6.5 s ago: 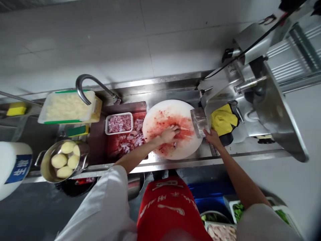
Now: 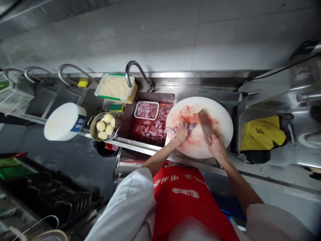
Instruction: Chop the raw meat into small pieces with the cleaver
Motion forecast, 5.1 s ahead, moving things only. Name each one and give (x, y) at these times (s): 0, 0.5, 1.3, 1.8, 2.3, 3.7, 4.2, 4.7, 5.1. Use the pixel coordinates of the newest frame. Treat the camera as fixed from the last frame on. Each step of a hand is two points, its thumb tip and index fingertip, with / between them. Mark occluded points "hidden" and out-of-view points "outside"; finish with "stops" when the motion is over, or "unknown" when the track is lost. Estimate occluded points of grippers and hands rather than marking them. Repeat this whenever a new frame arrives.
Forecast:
steel cleaver: (205, 127) (192, 121) (192, 116) (191, 117) (188, 113) (208, 126) (193, 101) (194, 128) (201, 128)
large raw meat piece: (181, 129) (180, 133) (180, 132) (181, 131) hidden (179, 127) (174, 127) (169, 126) (154, 120)
left hand: (188, 128)/(185, 126) (191, 132)/(192, 133) (192, 131)/(193, 132) (191, 130)/(193, 128) unknown
right hand: (207, 139)/(208, 138) (200, 135)/(201, 132) (197, 129)/(199, 127) (199, 131)/(199, 130) (194, 125)/(196, 123) (211, 139)/(213, 138) (195, 121)/(198, 120) (197, 140)/(199, 138) (204, 140)/(206, 140)

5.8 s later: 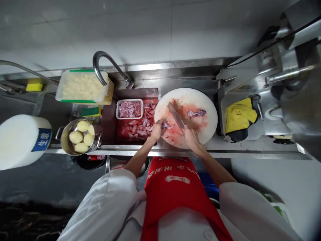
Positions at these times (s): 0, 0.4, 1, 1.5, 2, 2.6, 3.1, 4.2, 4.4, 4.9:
steel cleaver: (177, 116) (167, 113) (196, 121) (193, 117) (170, 117) (176, 115) (198, 124) (177, 109) (180, 107) (177, 107)
large raw meat piece: (165, 125) (167, 125) (175, 119) (171, 123) (168, 126) (169, 125) (177, 110) (171, 122) stops
left hand: (163, 128)/(165, 125) (161, 128)/(163, 125) (174, 124)/(174, 116) (169, 131)/(166, 126) (164, 133)/(165, 131) (163, 131)/(162, 129) (177, 112)/(180, 108) (164, 130)/(162, 130) stops
right hand: (184, 129)/(185, 128) (173, 127)/(174, 125) (199, 132)/(201, 130) (196, 132)/(198, 131) (178, 129)/(181, 126) (183, 128)/(186, 127) (201, 136)/(202, 135) (184, 122)/(184, 121) (187, 119)/(188, 118) (184, 121)/(184, 120)

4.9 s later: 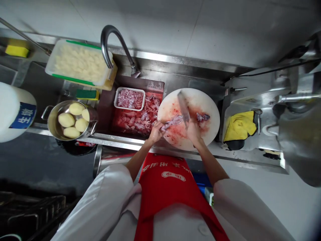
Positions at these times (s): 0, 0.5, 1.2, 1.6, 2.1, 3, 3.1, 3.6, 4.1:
steel cleaver: (184, 108) (178, 113) (204, 140) (199, 142) (199, 139) (196, 133) (197, 134) (192, 129) (184, 118)
left hand: (165, 130)/(164, 130) (167, 131)/(167, 127) (185, 122)/(184, 114) unknown
right hand: (188, 124)/(188, 123) (182, 124)/(183, 123) (206, 155)/(206, 155) (201, 156)/(201, 157) (200, 153)/(199, 153) (198, 147)/(198, 147) (198, 148)/(198, 148) (196, 144)/(197, 142) (190, 133)/(191, 131)

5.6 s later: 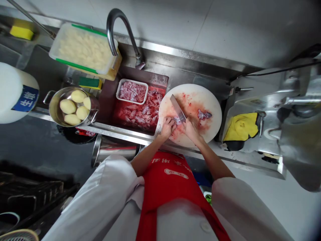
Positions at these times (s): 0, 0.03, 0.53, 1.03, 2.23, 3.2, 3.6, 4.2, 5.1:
steel cleaver: (179, 112) (179, 112) (199, 113) (206, 117) (207, 113) (216, 142) (209, 139) (191, 129) (198, 131)
left hand: (175, 125)/(176, 126) (175, 125)/(176, 125) (175, 123)/(177, 121) (180, 122)/(179, 118) (182, 116)/(185, 116) (188, 131)/(191, 130) unknown

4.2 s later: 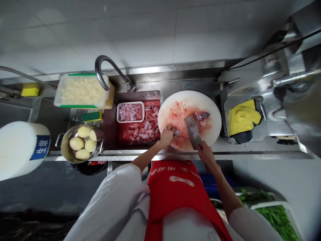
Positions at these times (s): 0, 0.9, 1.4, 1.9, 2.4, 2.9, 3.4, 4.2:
steel cleaver: (194, 133) (201, 132) (183, 130) (177, 122) (174, 122) (185, 124) (201, 128) (172, 111)
large raw meat piece: (176, 133) (177, 131) (176, 133) (173, 133) (171, 134) (174, 133) (182, 131) (180, 130)
left hand: (176, 134)/(174, 133) (176, 131)/(171, 130) (172, 140)/(174, 138) (169, 139)/(170, 139) (168, 138)/(168, 139) (169, 135)/(170, 135) (185, 134)/(184, 131) (183, 135)/(180, 132)
right hand: (197, 146)/(198, 146) (205, 146)/(205, 145) (189, 145)/(189, 144) (182, 137)/(184, 136) (178, 138)/(180, 136) (188, 140)/(189, 138) (209, 140)/(210, 139) (189, 127)/(188, 123)

